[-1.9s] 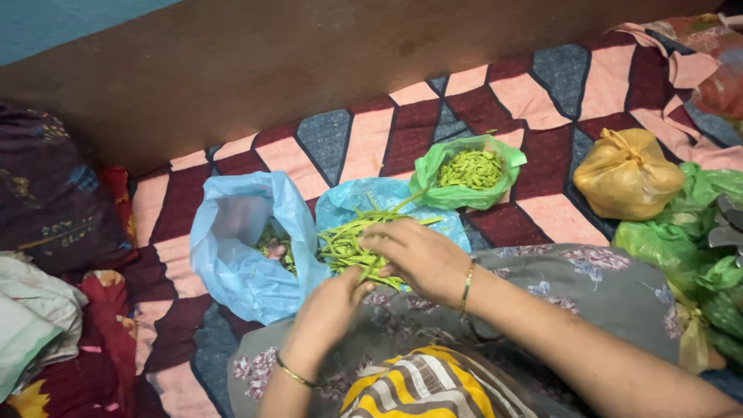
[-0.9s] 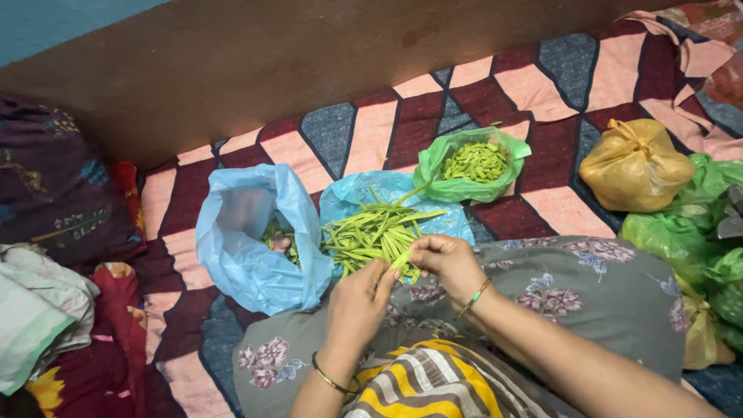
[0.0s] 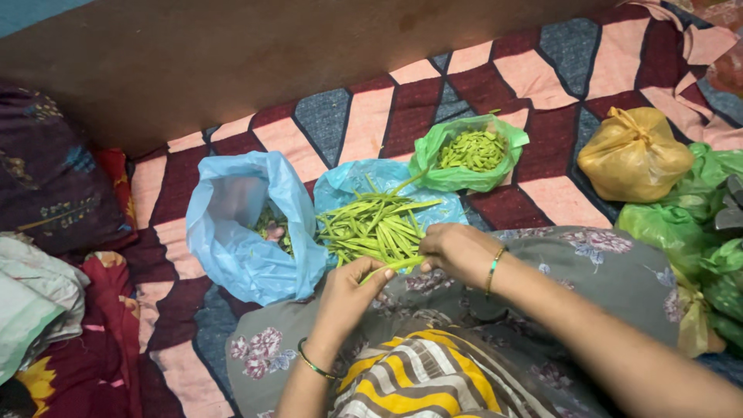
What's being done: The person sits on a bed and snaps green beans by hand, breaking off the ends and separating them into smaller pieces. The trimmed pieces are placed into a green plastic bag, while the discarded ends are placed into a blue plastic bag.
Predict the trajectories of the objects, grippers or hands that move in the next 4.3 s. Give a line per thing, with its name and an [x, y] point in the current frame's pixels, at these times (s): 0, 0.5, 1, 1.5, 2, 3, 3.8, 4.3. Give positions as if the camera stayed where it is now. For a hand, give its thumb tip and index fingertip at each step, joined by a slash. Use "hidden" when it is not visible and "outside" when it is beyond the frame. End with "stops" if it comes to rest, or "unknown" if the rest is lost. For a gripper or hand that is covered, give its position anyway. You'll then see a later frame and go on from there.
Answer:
small bunch of green beans: [397, 266] [406, 258] [407, 261] [378, 297] [357, 261] [376, 254] [408, 268] [410, 278]
left hand: [389, 272]/[387, 277] [397, 265]/[391, 278] [395, 268]/[396, 267] [387, 268]/[387, 256] [363, 262]/[365, 256] [368, 266]/[367, 263] [402, 277]/[402, 284] [403, 281]/[397, 281]
right hand: [423, 266]/[423, 253] [461, 183]/[452, 188] [422, 258]/[423, 262] [399, 291]/[394, 298] [359, 230]/[370, 226] [385, 256]/[391, 242] [452, 208]/[444, 218] [426, 275]/[426, 269]

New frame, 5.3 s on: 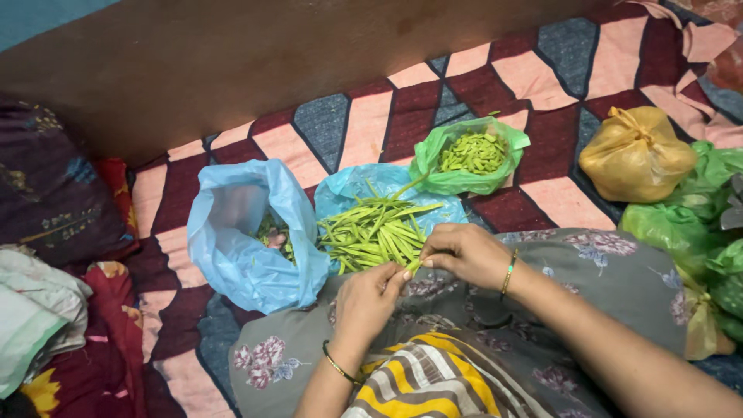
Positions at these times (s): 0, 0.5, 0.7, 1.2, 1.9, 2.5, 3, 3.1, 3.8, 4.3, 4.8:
small bunch of green beans: [411, 267] [379, 314] [359, 319] [320, 328] [321, 332] [292, 336] [301, 321] [311, 318] [370, 275] [394, 274] [397, 277]
left hand: [406, 273]/[402, 276] [378, 260]/[382, 259] [343, 262]/[347, 263] [310, 269]/[321, 268] [309, 275]/[315, 282] [267, 284]/[278, 277] [302, 287]/[286, 269] [319, 284]/[301, 265] [367, 282]/[360, 287] [388, 280]/[391, 275] [395, 283]/[391, 282]
right hand: [426, 264]/[428, 256] [390, 266]/[397, 261] [359, 296]/[361, 284] [319, 274]/[313, 258] [309, 283]/[310, 277] [287, 276]/[295, 260] [291, 247]/[296, 242] [312, 270]/[313, 266] [378, 271]/[379, 266] [421, 224]/[416, 232] [403, 279]/[405, 269]

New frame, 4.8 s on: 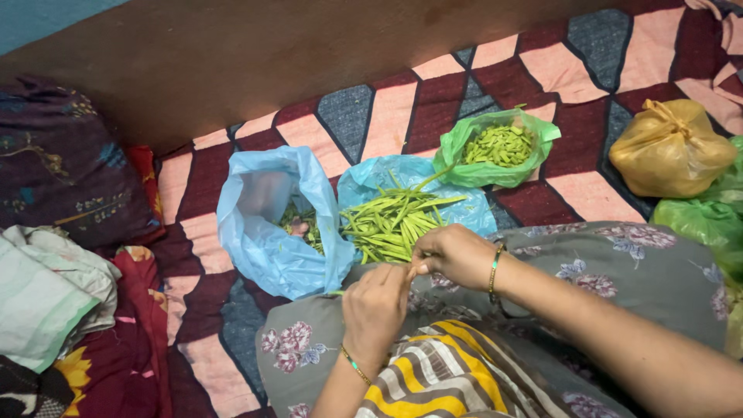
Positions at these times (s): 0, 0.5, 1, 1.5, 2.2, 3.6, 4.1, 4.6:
small bunch of green beans: [411, 269] [413, 260] [411, 254] [413, 258] [480, 143] hidden hidden hidden
few whole green beans: hidden hidden hidden hidden hidden [342, 273] [370, 255] [394, 288]
left hand: [410, 275]/[406, 273] [405, 262]/[400, 265] [409, 261]/[402, 253] [407, 265]/[404, 257] [265, 223]/[255, 230] [238, 230]/[249, 190] [352, 250]/[364, 242] [389, 259]/[396, 267]
right hand: [417, 272]/[419, 262] [418, 241]/[415, 244] [417, 236]/[416, 242] [408, 249]/[407, 253] [485, 140]/[479, 133] [352, 288]/[366, 285] [377, 270]/[380, 283] [416, 242]/[396, 221]

